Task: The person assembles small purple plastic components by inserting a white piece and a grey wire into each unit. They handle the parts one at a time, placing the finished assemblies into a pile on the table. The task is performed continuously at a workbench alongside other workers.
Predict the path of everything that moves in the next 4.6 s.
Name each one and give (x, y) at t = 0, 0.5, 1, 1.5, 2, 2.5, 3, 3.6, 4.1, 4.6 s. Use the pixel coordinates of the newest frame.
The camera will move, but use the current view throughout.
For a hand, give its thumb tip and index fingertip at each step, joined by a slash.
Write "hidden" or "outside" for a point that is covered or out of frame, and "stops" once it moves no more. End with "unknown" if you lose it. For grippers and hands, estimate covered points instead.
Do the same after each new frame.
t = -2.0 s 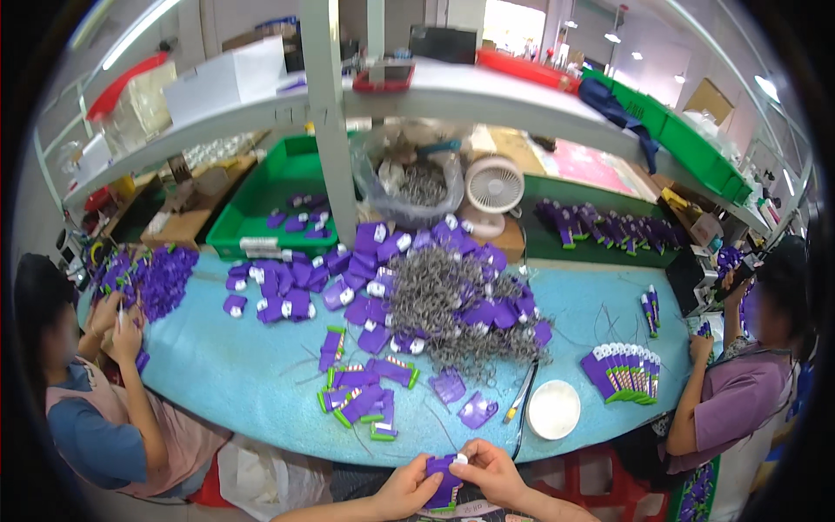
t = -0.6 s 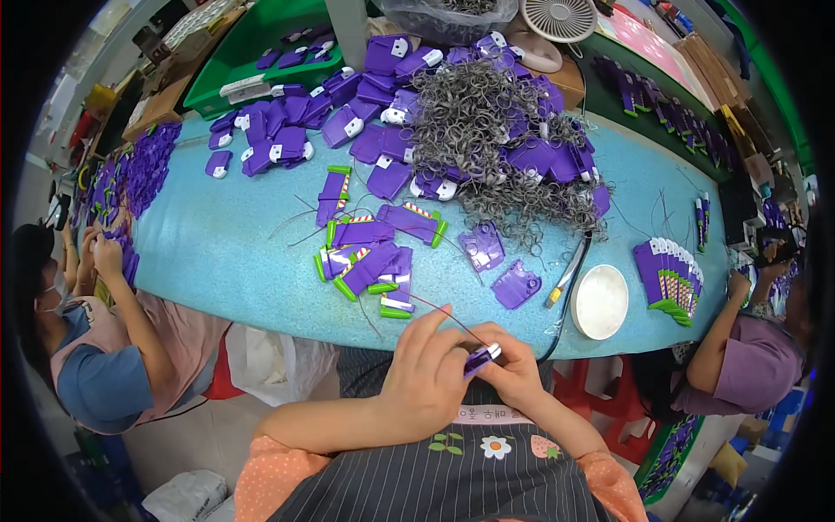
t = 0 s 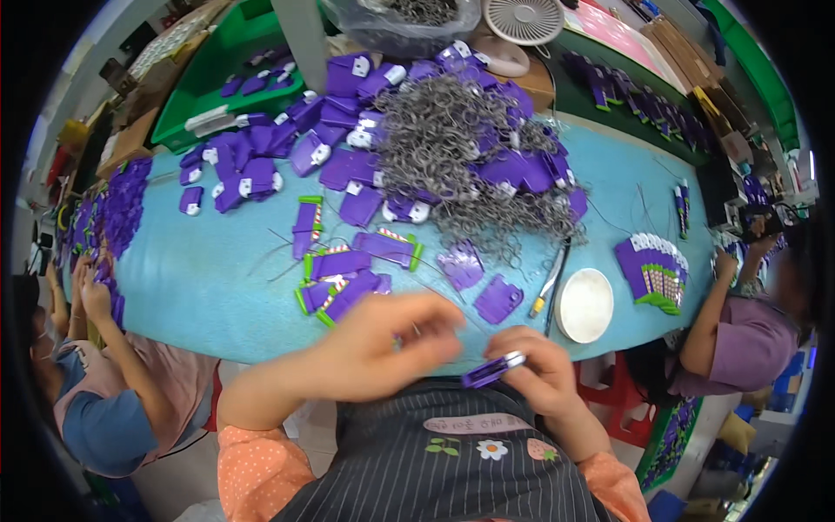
purple toy wing assembly: (493, 371) (477, 388) (665, 287) (676, 287) stops
purple plastic housing base: (309, 155) (309, 155) (318, 146) (405, 313) (438, 358) (301, 325) (374, 345) (445, 412) (407, 364) (434, 381)
purple cover with white corner: (311, 153) (311, 153) (321, 145) (398, 307) (444, 354) (420, 343) (394, 330) (448, 331) stops
green-tipped purple wing with wire: (350, 296) (350, 296) (350, 296) (350, 296) (350, 296) (350, 296) (396, 372) (442, 437) (423, 395) (441, 409)
left hand: (441, 339)/(447, 313) (475, 393)/(480, 378) (312, 168)/(303, 134) (376, 310)/(387, 284) (432, 387)/(436, 344) (302, 324)/(313, 306) (387, 356)/(375, 318) (443, 410)/(451, 404) (409, 367)/(423, 345) (432, 390)/(445, 367)
right hand: (508, 373)/(502, 358) (483, 389)/(478, 375) (675, 283)/(672, 275) (599, 289)/(629, 260) (450, 382)/(454, 327) (399, 293)/(381, 261) (407, 345)/(407, 329) (475, 325)/(453, 314) (465, 360)/(465, 353) (467, 362)/(473, 363)

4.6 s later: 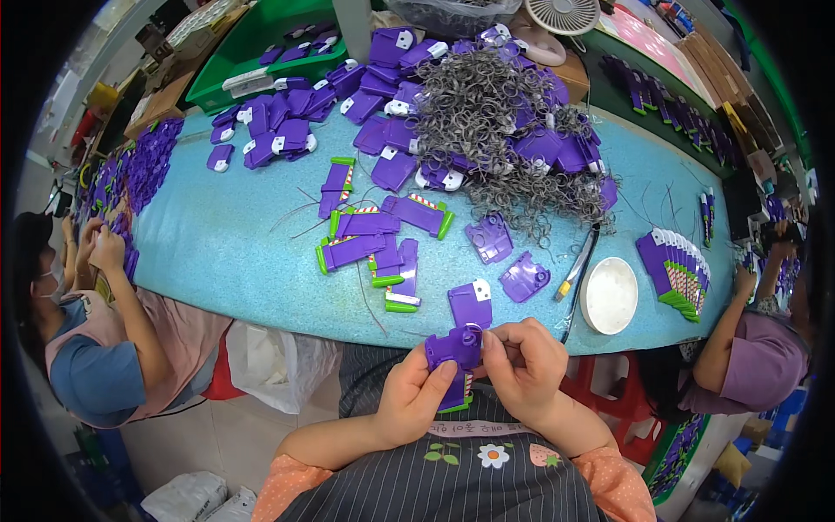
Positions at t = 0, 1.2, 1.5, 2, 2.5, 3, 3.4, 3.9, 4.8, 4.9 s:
purple plastic housing base: (454, 350) (456, 352) (463, 357) (444, 334) (446, 335) (418, 331) (427, 350) (452, 352) (504, 391) (504, 396)
green-tipped purple wing with wire: (455, 389) (453, 393) (450, 372) (445, 388) (458, 381) (435, 368) (438, 386) (451, 395) (493, 408) (490, 411)
grey metal torsion spring: hidden hidden hidden hidden hidden hidden (626, 309) (628, 317) (527, 386) (525, 392)
left hand: (449, 364)/(464, 341) (455, 369)/(467, 349) (460, 372)/(465, 343) (445, 354)/(461, 331) (446, 356)/(449, 323) (418, 343)/(427, 317) (428, 365)/(441, 341) (452, 371)/(464, 343) (491, 408)/(505, 389) (489, 415)/(503, 397)
right hand: (489, 337)/(494, 339) (488, 339)/(497, 339) (489, 341)/(495, 335) (518, 294)/(513, 280) (457, 347)/(454, 338) (492, 249)/(487, 239) (629, 310)/(634, 316) (635, 326)/(637, 327) (534, 388)/(544, 379) (532, 396)/(543, 386)

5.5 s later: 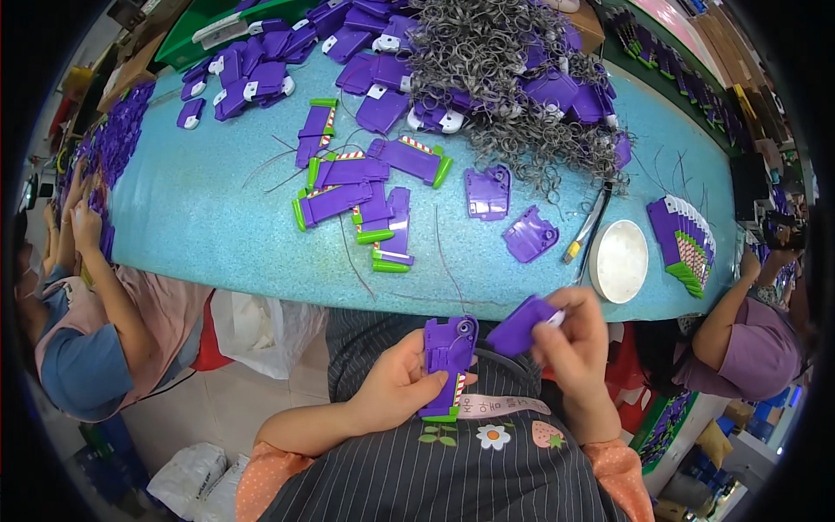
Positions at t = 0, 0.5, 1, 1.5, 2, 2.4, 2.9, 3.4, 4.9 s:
purple plastic housing base: (450, 343) (463, 362) (468, 357) (461, 362) (440, 320) (449, 329) (742, 227) (718, 236) (718, 236)
purple cover with white corner: (524, 326) (470, 356) (474, 351) (469, 356) (442, 314) (453, 323) (741, 227) (718, 233) (718, 233)
green-tipped purple wing with wire: (442, 393) (456, 406) (455, 394) (452, 362) (467, 345) (475, 350) (705, 265) stops
purple plastic housing base: hidden hidden hidden hidden (259, 80) (259, 80) (272, 85) (273, 86) (334, 260)
purple cover with white corner: hidden hidden hidden hidden (261, 77) (261, 77) (276, 83) (280, 84) (496, 264)
green-tipped purple wing with wire: (373, 215) (373, 215) (373, 215) (373, 215) (373, 215) (373, 215) (373, 215) (373, 215) (392, 222)
left hand: (449, 375)/(460, 334) (468, 385)/(480, 351) (461, 368)/(473, 350) (466, 366)/(476, 345) (445, 329)/(449, 317) (460, 335)/(455, 320) (248, 116)/(264, 71) (264, 108)/(261, 80) (335, 261)/(344, 241)
right hand: (528, 334)/(537, 316) (484, 354)/(480, 327) (492, 348)/(494, 333) (481, 367)/(491, 353) (474, 361)/(476, 346) (475, 350)/(474, 345) (718, 259)/(722, 245) (666, 241)/(690, 235) (411, 282)/(408, 249)

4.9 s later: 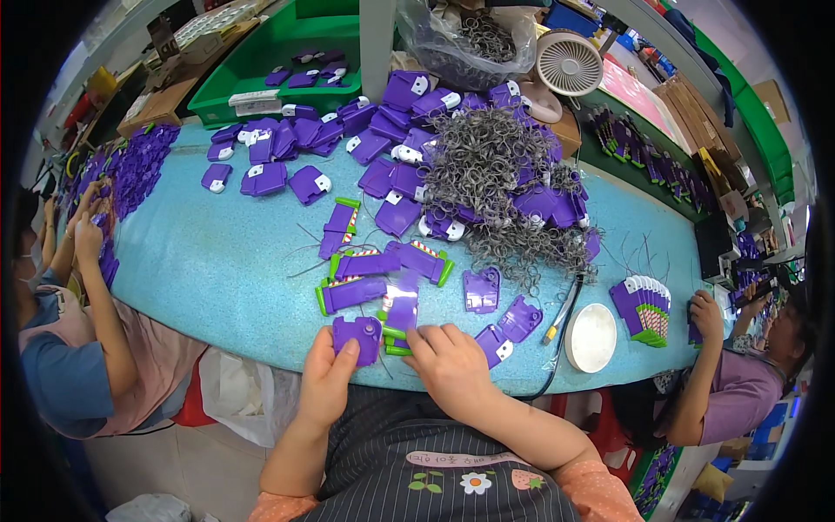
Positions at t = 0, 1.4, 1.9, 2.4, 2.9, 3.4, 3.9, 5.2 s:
purple plastic housing base: (356, 339) (417, 383) (444, 396) (474, 423) (469, 395) (457, 387) (447, 394) (520, 321)
green-tipped purple wing with wire: (401, 311) (416, 422) (445, 431) (455, 428) (451, 412) (465, 424) (451, 432) (516, 372)
grey metal torsion spring: hidden hidden hidden hidden hidden hidden (545, 284) (567, 336)
left hand: (351, 340)/(357, 324) (419, 391)/(432, 377) (440, 413)/(448, 389) (456, 436)/(471, 409) (454, 412)/(450, 386) (450, 407)/(455, 378) (444, 407)/(449, 383) (511, 334)/(517, 313)
right hand: (414, 362)/(414, 334) (473, 381)/(472, 362) (475, 388)/(478, 377) (490, 324)/(497, 309) (477, 398)/(473, 380) (481, 389)/(475, 374) (559, 290)/(558, 284) (572, 333)/(570, 321)

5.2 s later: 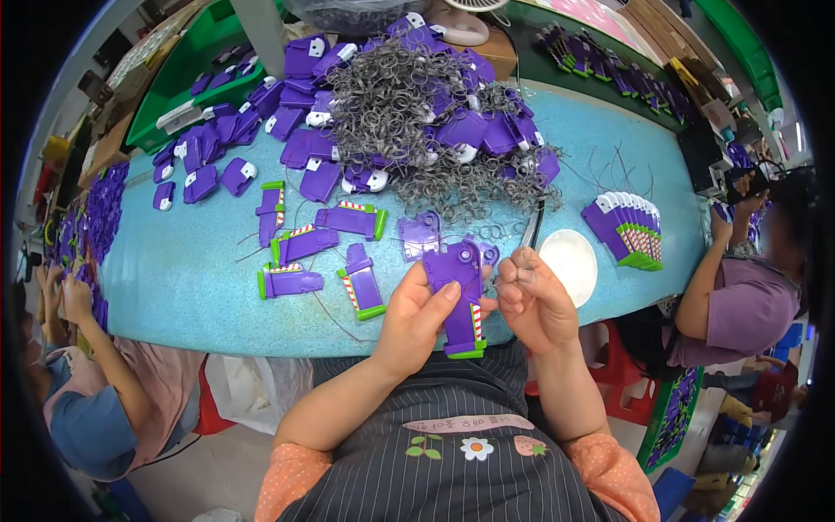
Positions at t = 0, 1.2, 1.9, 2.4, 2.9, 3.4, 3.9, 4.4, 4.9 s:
purple plastic housing base: (453, 268) (440, 260) (421, 318) (453, 333) (473, 384) (420, 370) (434, 381) (440, 384) (433, 375)
purple cover with white corner: (442, 298) (442, 298) (442, 298) (442, 298) (442, 298) (474, 285) (439, 374) (444, 377) (439, 368)
green-tipped purple wing with wire: (463, 326) (458, 319) (425, 362) (449, 382) (455, 398) (423, 419) (434, 424) (433, 419) (421, 382)
grey metal torsion spring: (524, 275) (504, 329) (587, 277) (479, 330) (492, 380) (432, 354) hidden hidden hidden
left hand: (453, 283)/(461, 257) (450, 280)/(452, 255) (419, 337)/(429, 308) (450, 359)/(462, 322) (463, 405)/(477, 383) (423, 398)/(427, 358) (435, 408)/(444, 363) (431, 394)/(439, 373) (436, 386)/(442, 362)
right hand: (529, 271)/(525, 257) (500, 330)/(506, 317) (600, 288)/(603, 286) (499, 336)/(494, 334) (505, 379)/(511, 369) (471, 299)/(487, 286) (450, 372)/(438, 351) (456, 372)/(458, 356) (448, 379)/(459, 367)

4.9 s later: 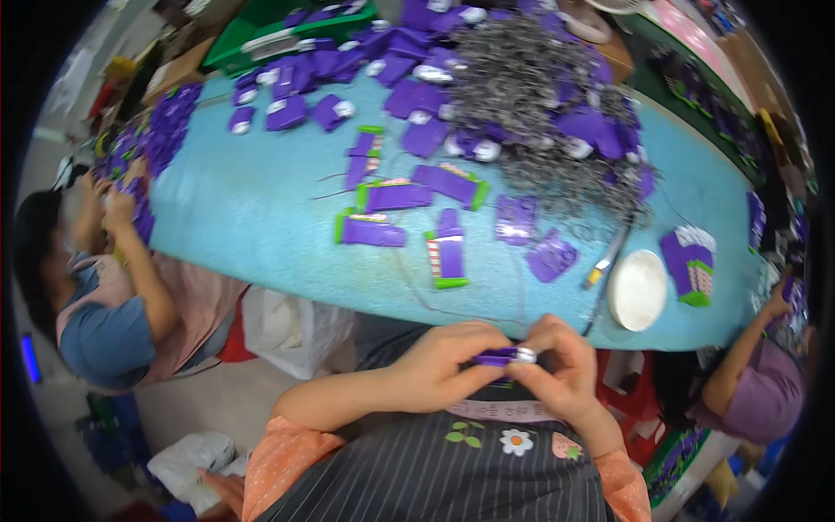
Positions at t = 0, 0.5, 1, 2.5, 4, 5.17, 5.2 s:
purple plastic housing base: (497, 360) (477, 331) (485, 332) hidden hidden hidden hidden
purple cover with white corner: (505, 355) (480, 327) (487, 329) hidden hidden hidden hidden
green-tipped purple wing with wire: (483, 364) (496, 357) (506, 358) hidden hidden hidden hidden
green-tipped purple wing with wire: (447, 251) (447, 251) (447, 251) (447, 251) (447, 251) (431, 377) (440, 379)
purple plastic housing base: hidden hidden hidden (631, 175) (362, 298) (445, 333) (457, 339)
purple cover with white corner: hidden hidden hidden (634, 169) (546, 285) (552, 270) (552, 270)
left hand: (496, 372)/(509, 349) (480, 338)/(485, 321) (490, 343)/(492, 328) (442, 316)/(447, 290) (357, 302)/(373, 287) (439, 340)/(457, 327) (446, 347)/(464, 336)
right hand: (511, 368)/(525, 358) (500, 370)/(502, 362) (503, 356)/(508, 355) (633, 205)/(646, 183) (519, 315)/(554, 250) (529, 310)/(511, 292) (547, 282)/(525, 264)

